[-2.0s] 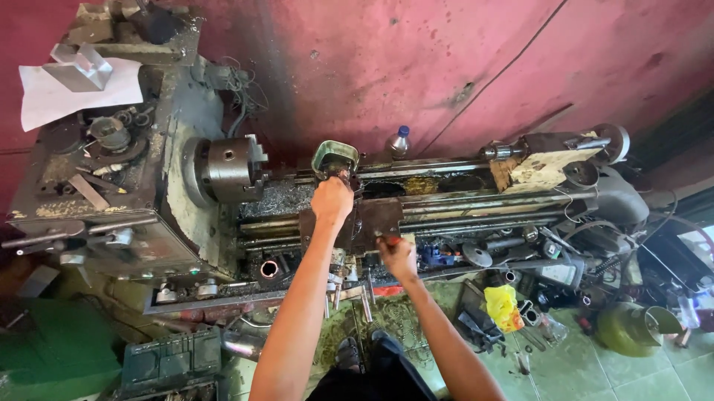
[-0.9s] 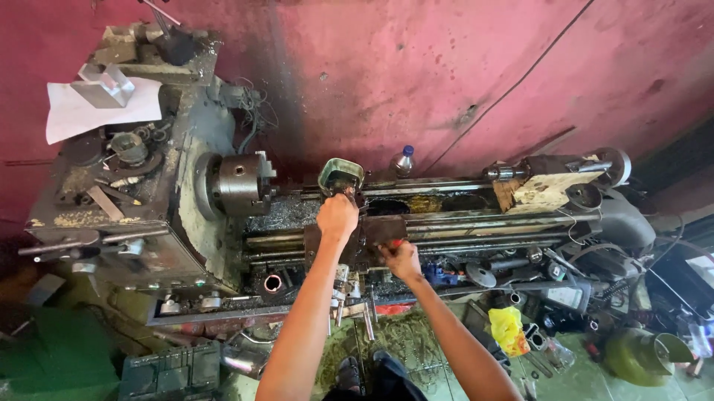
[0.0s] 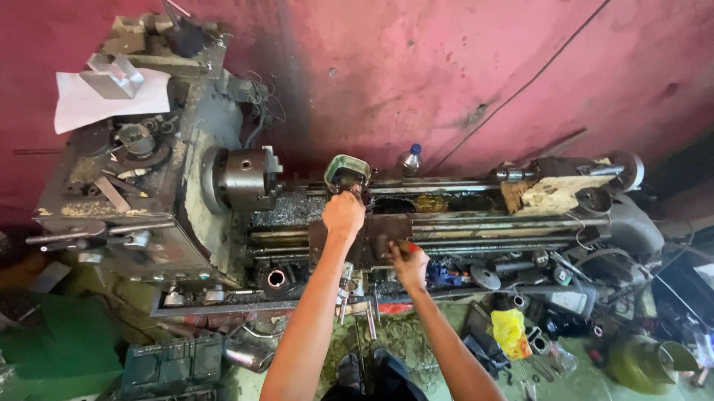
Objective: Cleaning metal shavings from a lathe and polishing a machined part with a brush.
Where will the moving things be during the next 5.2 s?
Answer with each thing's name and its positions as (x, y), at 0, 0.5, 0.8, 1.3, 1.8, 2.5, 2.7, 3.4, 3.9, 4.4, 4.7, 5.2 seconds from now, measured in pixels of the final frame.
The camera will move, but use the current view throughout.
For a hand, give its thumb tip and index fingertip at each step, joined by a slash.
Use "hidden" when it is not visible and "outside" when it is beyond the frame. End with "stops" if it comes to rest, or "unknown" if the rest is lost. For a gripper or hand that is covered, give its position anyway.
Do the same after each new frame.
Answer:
paintbrush with red-tipped wooden handle: (399, 246) (399, 234) (396, 237) (387, 270) (393, 281) (393, 282) (394, 283) (395, 262) (392, 250) (396, 219) (402, 224) (401, 225)
right hand: (389, 243)/(390, 247) (380, 226)/(383, 228) (384, 238)/(386, 239) (372, 269)/(371, 272) (378, 272)/(377, 274) (383, 273)/(385, 276) (382, 276)/(383, 274) (380, 259)/(383, 257) (376, 247)/(379, 245) (380, 215)/(381, 216) (388, 228)/(389, 229) (386, 222)/(387, 221)

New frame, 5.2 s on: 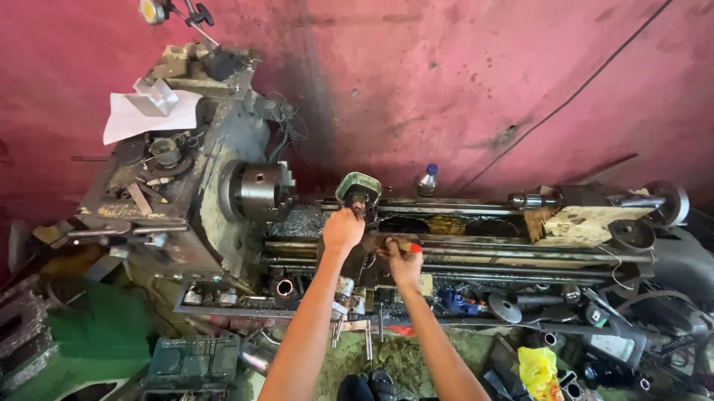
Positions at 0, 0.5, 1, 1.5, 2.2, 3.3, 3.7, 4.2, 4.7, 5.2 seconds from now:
paintbrush with red-tipped wooden handle: (400, 245) (389, 252) (396, 242) (393, 247) (380, 258) (348, 243) (344, 249) (346, 242) (341, 251) (343, 257)
left hand: (358, 210)/(353, 226) (359, 208)/(355, 225) (357, 209)/(352, 225) (357, 207)/(352, 224) (359, 211)/(354, 227) (355, 292)/(341, 299) (361, 294)/(340, 290) (356, 296)/(345, 292) (352, 296)/(343, 295) (354, 291)/(339, 289)
right hand: (385, 240)/(387, 240) (371, 248)/(377, 242) (389, 237)/(388, 236) (382, 240)/(381, 238) (367, 252)/(366, 250) (341, 257)/(339, 250) (341, 260)/(340, 253) (343, 255)/(346, 247) (338, 262)/(339, 255) (340, 271)/(340, 262)

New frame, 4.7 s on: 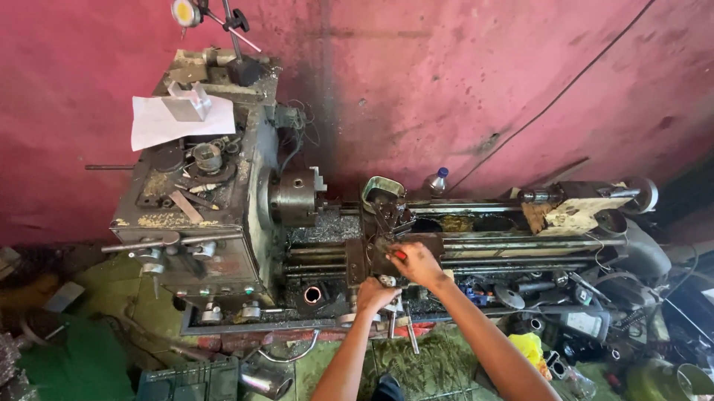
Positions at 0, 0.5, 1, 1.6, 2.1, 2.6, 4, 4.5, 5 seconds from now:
paintbrush with red-tipped wooden handle: (393, 252) (395, 258) (408, 254) (410, 257) (417, 248) (408, 243) (401, 256) (394, 262) (397, 254)
right hand: (391, 263)/(390, 256) (394, 271)/(391, 263) (405, 264)/(403, 257) (404, 270)/(407, 262) (406, 252)/(409, 248) (394, 253)/(407, 258) (386, 261)/(392, 259) (378, 267)/(381, 264) (386, 258)/(390, 258)

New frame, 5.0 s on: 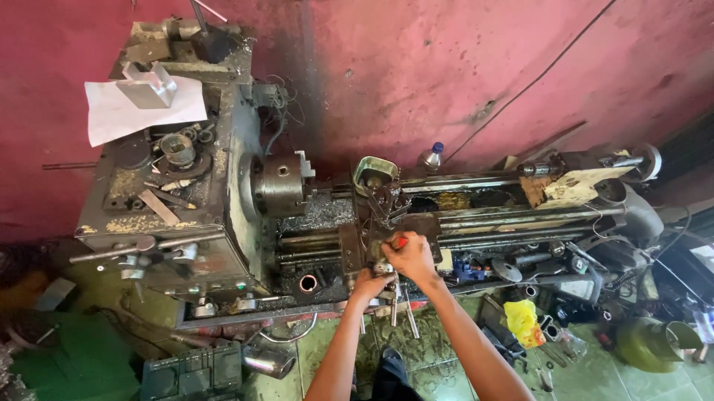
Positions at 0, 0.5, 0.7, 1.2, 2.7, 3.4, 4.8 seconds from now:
paintbrush with red-tipped wooden handle: (394, 244) (395, 244) (408, 242) (411, 242) (411, 240) (394, 236) (424, 237)
right hand: (382, 249)/(387, 249) (380, 249)/(382, 245) (394, 245)/(401, 245) (398, 243)/(403, 243) (401, 243)/(406, 241) (382, 243)/(384, 238) (411, 233)/(416, 232)

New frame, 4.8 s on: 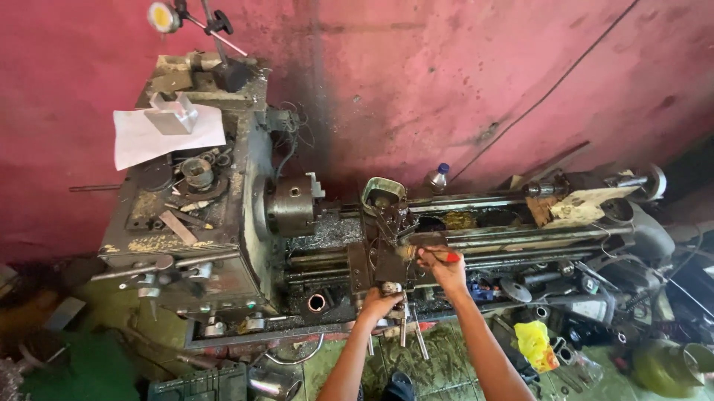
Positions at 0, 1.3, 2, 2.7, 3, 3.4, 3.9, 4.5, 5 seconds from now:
paintbrush with red-tipped wooden handle: (431, 255) (420, 266) (424, 263) (424, 252) (429, 250) (446, 239) (464, 241) (475, 226) (476, 219)
green square plastic container: (383, 196) (383, 196) (383, 196) (383, 196) (383, 196) (383, 196) (383, 196) (383, 199) (363, 179)
left hand: (405, 297)/(382, 298) (409, 296)/(381, 298) (410, 295)/(382, 297) (404, 294)/(383, 304) (406, 291)/(389, 297) (403, 296)/(391, 291) (351, 226)/(330, 241) (365, 206)/(355, 210) (348, 182)/(338, 193)
right hand: (418, 252)/(422, 251) (414, 271)/(412, 265) (415, 268)/(416, 263) (418, 255)/(419, 248) (422, 254)/(420, 247) (442, 238)/(438, 234) (459, 241)/(456, 237) (473, 226)/(466, 223) (473, 218)/(468, 215)

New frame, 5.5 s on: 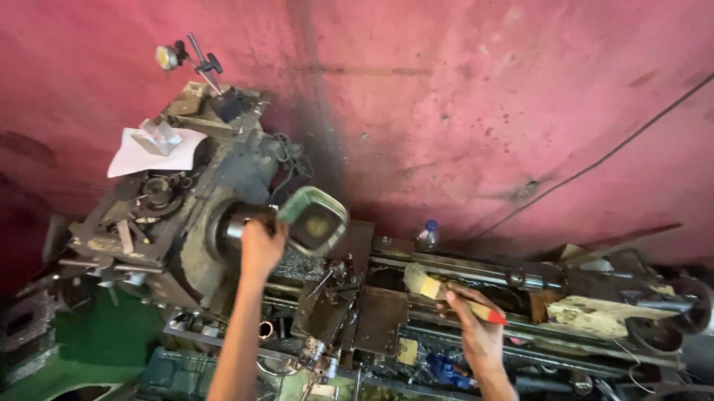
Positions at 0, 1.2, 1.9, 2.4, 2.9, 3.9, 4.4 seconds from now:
paintbrush with red-tipped wooden handle: (453, 296) (405, 311) (436, 297) (420, 272) (383, 244) (375, 242) (376, 246)
green square plastic container: (314, 221) (380, 313) (379, 314) (380, 316) stops
left hand: (281, 222)/(282, 228) (365, 327)/(361, 327) (366, 330)/(363, 329) (368, 330)/(351, 331) (352, 254)/(328, 247) (347, 256)/(331, 248) (351, 252)/(336, 247)
right hand: (449, 294)/(447, 286) (392, 321)/(397, 315) (427, 301)/(429, 295) (412, 276)/(415, 269) (376, 251)/(379, 241) (369, 249)/(367, 243) (368, 254)/(368, 248)

